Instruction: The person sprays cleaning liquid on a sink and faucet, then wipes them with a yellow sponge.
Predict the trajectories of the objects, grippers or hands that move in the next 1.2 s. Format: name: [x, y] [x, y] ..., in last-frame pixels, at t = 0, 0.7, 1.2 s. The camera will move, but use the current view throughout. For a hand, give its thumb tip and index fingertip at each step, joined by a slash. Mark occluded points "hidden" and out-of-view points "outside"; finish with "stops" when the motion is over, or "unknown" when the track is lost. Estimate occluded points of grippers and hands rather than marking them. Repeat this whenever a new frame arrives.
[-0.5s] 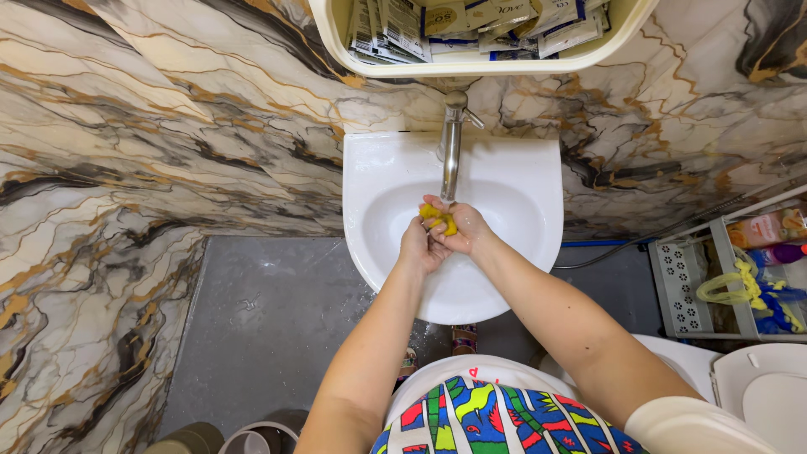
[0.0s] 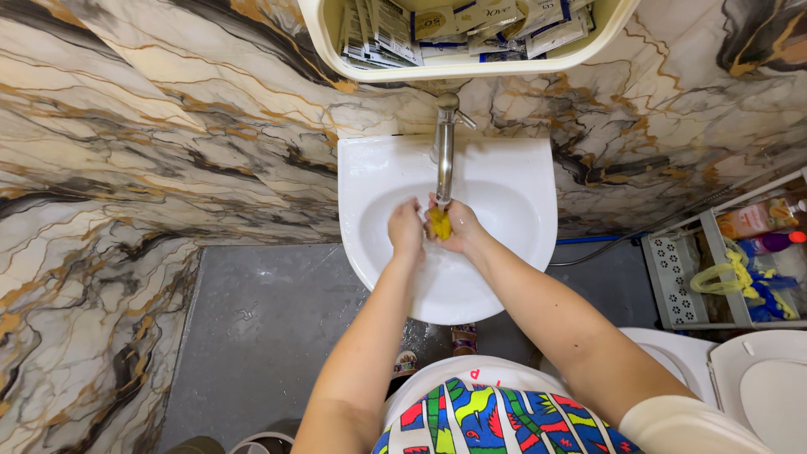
yellow sponge: [439, 223] [453, 199] hidden
left hand: [414, 200]/[422, 201] [464, 124]/[461, 132] [532, 214]/[511, 160]
right hand: [435, 198]/[430, 205] [440, 198]/[440, 213] [507, 211]/[493, 218]

